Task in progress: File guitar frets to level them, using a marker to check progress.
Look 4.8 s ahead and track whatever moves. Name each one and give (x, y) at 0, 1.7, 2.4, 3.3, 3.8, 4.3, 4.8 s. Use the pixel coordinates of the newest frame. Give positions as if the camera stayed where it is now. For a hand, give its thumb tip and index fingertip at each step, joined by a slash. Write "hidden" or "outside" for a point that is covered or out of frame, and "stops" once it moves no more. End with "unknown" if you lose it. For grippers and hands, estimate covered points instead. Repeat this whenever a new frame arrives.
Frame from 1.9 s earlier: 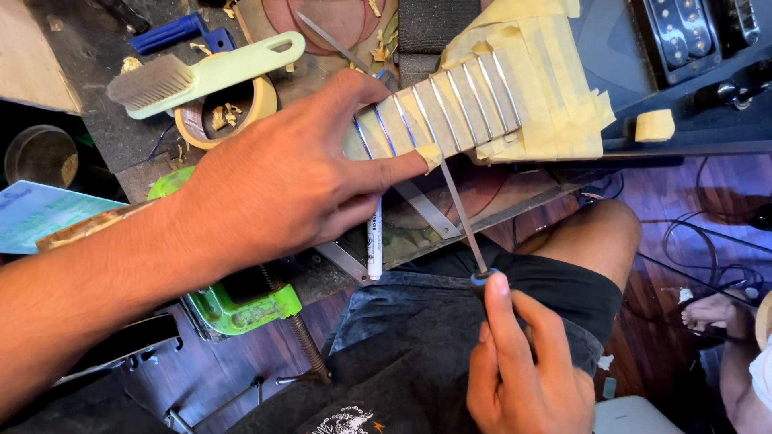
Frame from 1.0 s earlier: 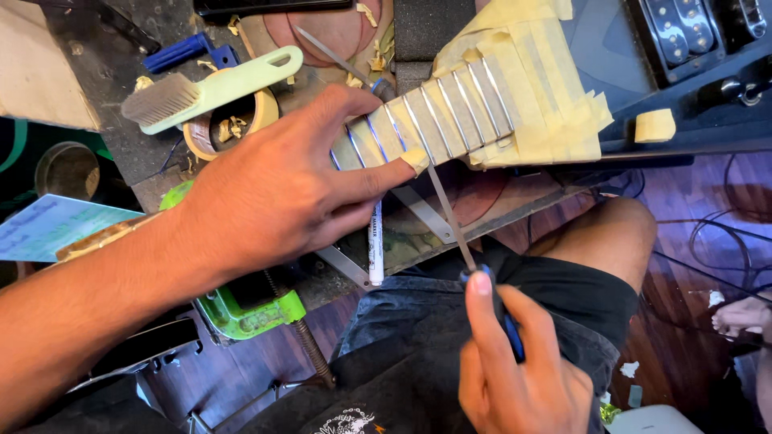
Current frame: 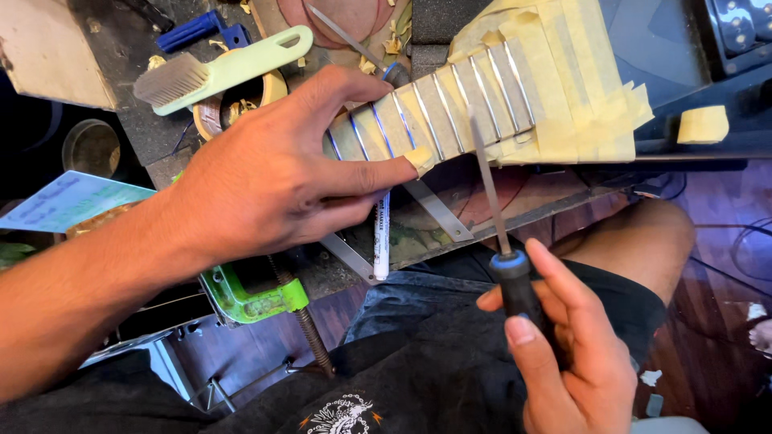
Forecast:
fret file with black and blue handle: (505, 248) hidden (519, 305) (530, 352) (484, 244) (453, 204) (477, 245)
left hand: (371, 201)/(410, 170) (373, 179)/(396, 135) (387, 207)/(396, 24) unknown

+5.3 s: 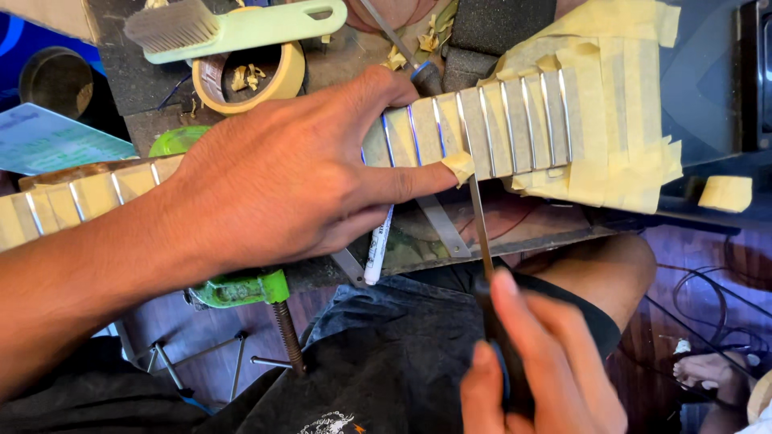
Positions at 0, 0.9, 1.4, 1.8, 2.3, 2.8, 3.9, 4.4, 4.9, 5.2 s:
fret file with black and blue handle: (489, 270) (489, 287) (489, 297) (489, 306) (480, 267) (484, 290) (479, 256) (477, 236) (470, 261) (480, 293)
left hand: (376, 212)/(447, 170) (376, 206)/(439, 162) (381, 204)/(442, 171) (382, 203)/(444, 171) (380, 206)/(443, 175) (378, 210)/(434, 177) stops
right hand: (492, 341)/(496, 272) (492, 348)/(510, 272) (495, 359)/(506, 285) (501, 362)/(509, 289) (488, 338)/(497, 265) (485, 357)/(507, 288) (483, 340)/(510, 263) (479, 316)/(501, 247) (470, 331)/(492, 277) (480, 357)/(506, 290)

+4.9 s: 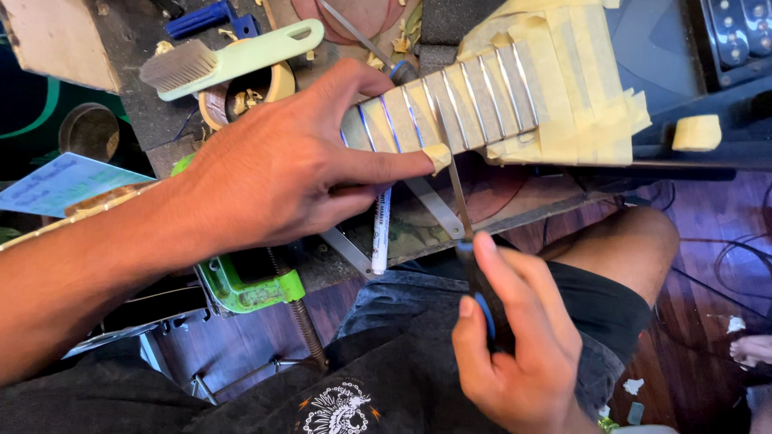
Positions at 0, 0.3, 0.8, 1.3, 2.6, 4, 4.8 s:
fret file with black and blue handle: (468, 233) (484, 264) (471, 232) (489, 259) (520, 234) (479, 250) (474, 240)
left hand: (372, 197)/(427, 164) (371, 193)/(424, 163) (373, 191)/(426, 158) (373, 188)/(427, 151) (375, 195)/(418, 154) (376, 194)/(429, 144) (381, 186)/(422, 136)
right hand: (477, 299)/(489, 244) (491, 324)/(508, 259) (483, 304)/(496, 246) (498, 322)/(505, 250) (517, 295)/(536, 239) (490, 303)/(491, 244) (484, 303)/(486, 238)

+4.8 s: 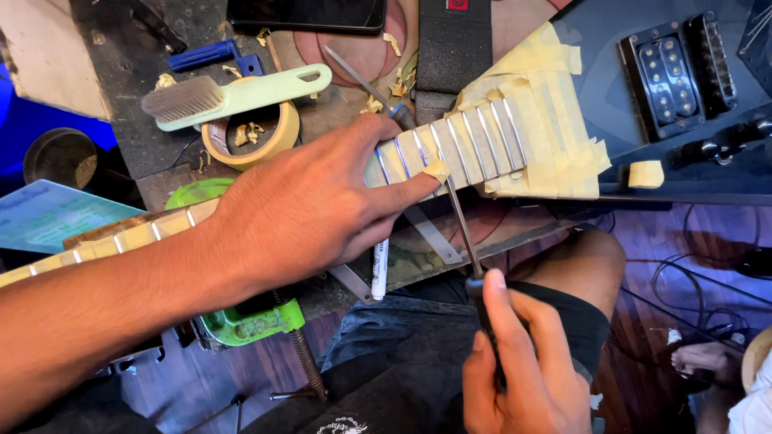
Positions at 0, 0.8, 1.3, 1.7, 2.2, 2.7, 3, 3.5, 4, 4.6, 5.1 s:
fret file with black and blue handle: (476, 269) (487, 287) (471, 261) (478, 276) (527, 275) (471, 264) (490, 295) (555, 273) (541, 295) (486, 283) (492, 291)
left hand: (389, 220)/(428, 177) (390, 216)/(428, 176) (387, 220)/(429, 178) (383, 219)/(429, 180) (392, 227)/(418, 192) (382, 227)/(430, 190) (384, 220)/(434, 185) (399, 219)/(410, 130) (401, 208)/(427, 123) (389, 212)/(434, 186) (398, 217)/(441, 185)
right hand: (487, 326)/(489, 267) (504, 338)/(486, 283) (482, 318)/(487, 261) (487, 329)/(490, 271) (527, 331)/(551, 282) (483, 315)/(486, 269) (497, 336)/(504, 290) (549, 335)/(582, 281) (544, 358)/(568, 301) (499, 337)/(506, 300) (501, 336)/(511, 291)

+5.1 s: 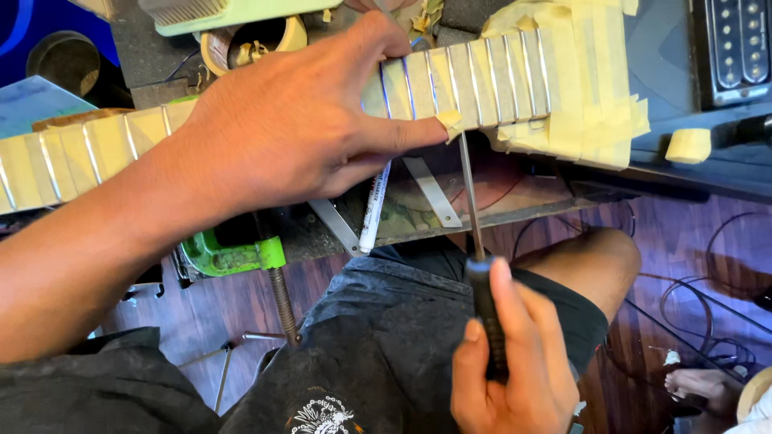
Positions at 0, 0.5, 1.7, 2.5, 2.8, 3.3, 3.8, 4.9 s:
fret file with black and blue handle: (479, 253) (469, 220) (476, 256) (475, 233) (468, 182) (462, 134) (471, 180) (505, 268)
left hand: (389, 160)/(442, 129) (386, 165)/(442, 127) (388, 156)/(436, 131) (385, 153)/(437, 132) (393, 161)/(439, 130) (393, 159)/(438, 122) (391, 157)/(437, 120) (399, 144)/(421, 56)
right hand: (481, 303)/(499, 255) (475, 279)/(489, 222) (483, 315)/(490, 266) (480, 306)/(499, 243) (474, 253)/(485, 188) (476, 212)/(484, 136) (483, 250)/(490, 178) (518, 341)/(532, 265)

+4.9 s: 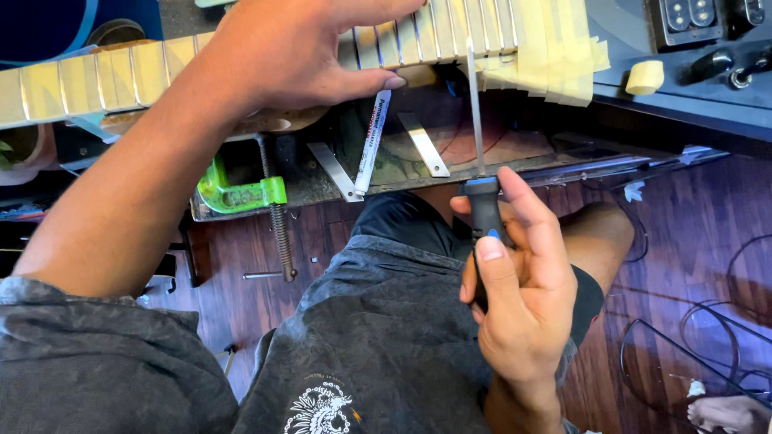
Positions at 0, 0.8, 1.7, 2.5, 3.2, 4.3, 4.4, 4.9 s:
fret file with black and blue handle: (480, 174) (456, 140) (458, 131) (474, 146) (445, 141) (450, 168) (450, 166) (448, 135)
left hand: (392, 81)/(413, 1) (393, 84)/(426, 55) (388, 89)/(425, 62) (386, 92)/(414, 67) (388, 92)/(426, 71) (377, 92)/(424, 73) (377, 92)/(427, 67) (380, 90)/(428, 65)
right hand: (490, 238)/(506, 174) (458, 192)/(473, 130) (463, 182)/(472, 124) (470, 207)/(499, 150) (441, 196)/(461, 141) (449, 223)/(466, 174) (449, 221)/(468, 173) (448, 190)/(466, 135)

